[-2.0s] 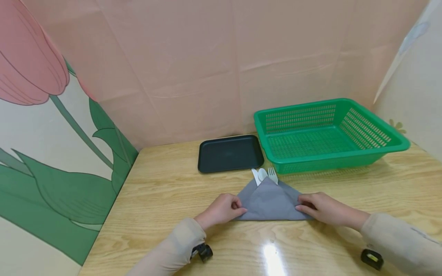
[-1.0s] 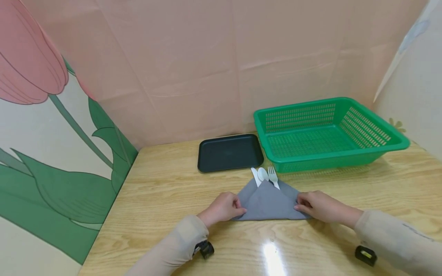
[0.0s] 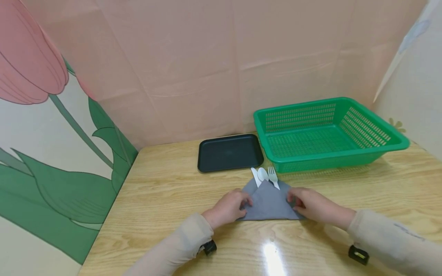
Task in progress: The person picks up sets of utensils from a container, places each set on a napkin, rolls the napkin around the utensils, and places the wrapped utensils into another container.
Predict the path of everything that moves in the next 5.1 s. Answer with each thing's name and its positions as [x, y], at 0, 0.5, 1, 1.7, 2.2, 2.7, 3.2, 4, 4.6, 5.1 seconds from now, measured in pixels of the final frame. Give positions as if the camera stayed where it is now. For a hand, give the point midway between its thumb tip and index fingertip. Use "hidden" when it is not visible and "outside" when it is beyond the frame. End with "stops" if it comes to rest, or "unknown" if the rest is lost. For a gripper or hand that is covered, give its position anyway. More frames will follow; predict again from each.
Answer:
left hand: [257, 209] [267, 211] [269, 209] [271, 209] stops
right hand: [299, 207] [296, 207] [295, 208] [294, 209] [299, 209] [307, 205] [307, 209] [302, 206] [295, 200] [291, 202]

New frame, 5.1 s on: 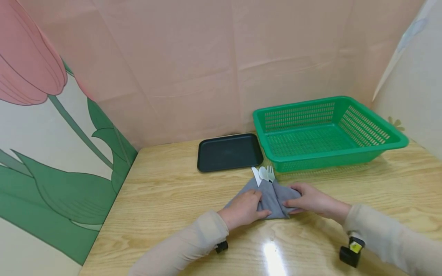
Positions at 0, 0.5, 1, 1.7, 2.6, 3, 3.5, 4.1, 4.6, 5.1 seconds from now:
left hand: [274, 208] [273, 208] [273, 209] [271, 210] [271, 213] [266, 207] [264, 210] [265, 209] [268, 208] [268, 211]
right hand: [291, 201] [287, 198] [288, 198] [286, 206] [282, 207] [279, 207] [278, 207] stops

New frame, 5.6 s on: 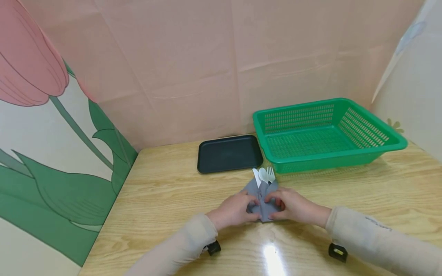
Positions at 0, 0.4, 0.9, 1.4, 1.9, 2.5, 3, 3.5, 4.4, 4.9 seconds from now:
left hand: [266, 210] [236, 202] [231, 212] [231, 210] [233, 205] [237, 200] [243, 196] [249, 193] [260, 190] [264, 190]

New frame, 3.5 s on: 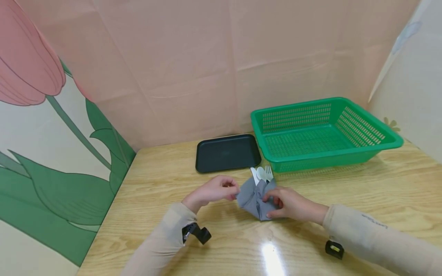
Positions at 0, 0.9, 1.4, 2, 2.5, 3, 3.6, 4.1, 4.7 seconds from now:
gray cloth napkin: [258, 199] [261, 199] [263, 199] [265, 199] [267, 199] [269, 200] stops
left hand: [247, 192] [257, 189] [261, 188] [263, 188] [266, 188] [272, 189] [276, 191] [279, 193] [281, 196]
right hand: [274, 210] [275, 208] [276, 206] [278, 208] [280, 208] [280, 208] [281, 207] [287, 200] [294, 191]

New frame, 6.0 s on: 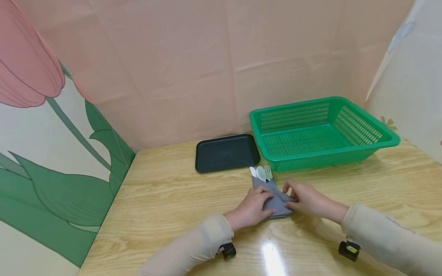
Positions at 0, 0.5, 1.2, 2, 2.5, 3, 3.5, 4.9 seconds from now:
gray cloth napkin: [271, 199] [270, 198] [269, 199] [268, 198] [269, 198] [268, 198] [267, 198] [260, 199]
white plastic utensil set: [262, 174] [262, 174] [262, 174] [262, 174] [262, 175] [261, 174] [259, 175] [252, 169]
left hand: [282, 203] [284, 204] [283, 202] [274, 196] [267, 194] [267, 196] [269, 199] [268, 191]
right hand: [293, 201] [293, 202] [285, 205] [283, 204] [282, 204] [283, 204] [283, 205] [273, 206]

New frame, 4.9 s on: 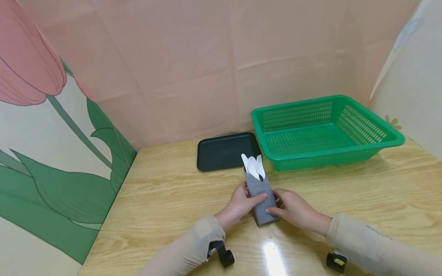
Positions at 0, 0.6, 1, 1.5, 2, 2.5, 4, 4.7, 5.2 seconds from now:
gray cloth napkin: [262, 198] [260, 190] [262, 186] [263, 184] [261, 182] [259, 180] [257, 177] stops
white plastic utensil set: [254, 168] [253, 158] [255, 154] [257, 151] [255, 151] [253, 150] [248, 146] stops
left hand: [270, 190] [271, 182] [271, 179] [272, 184] [270, 183] [268, 181] [265, 178] stops
right hand: [275, 205] [273, 197] [273, 194] [276, 191] [276, 191] [279, 183] [278, 192] stops

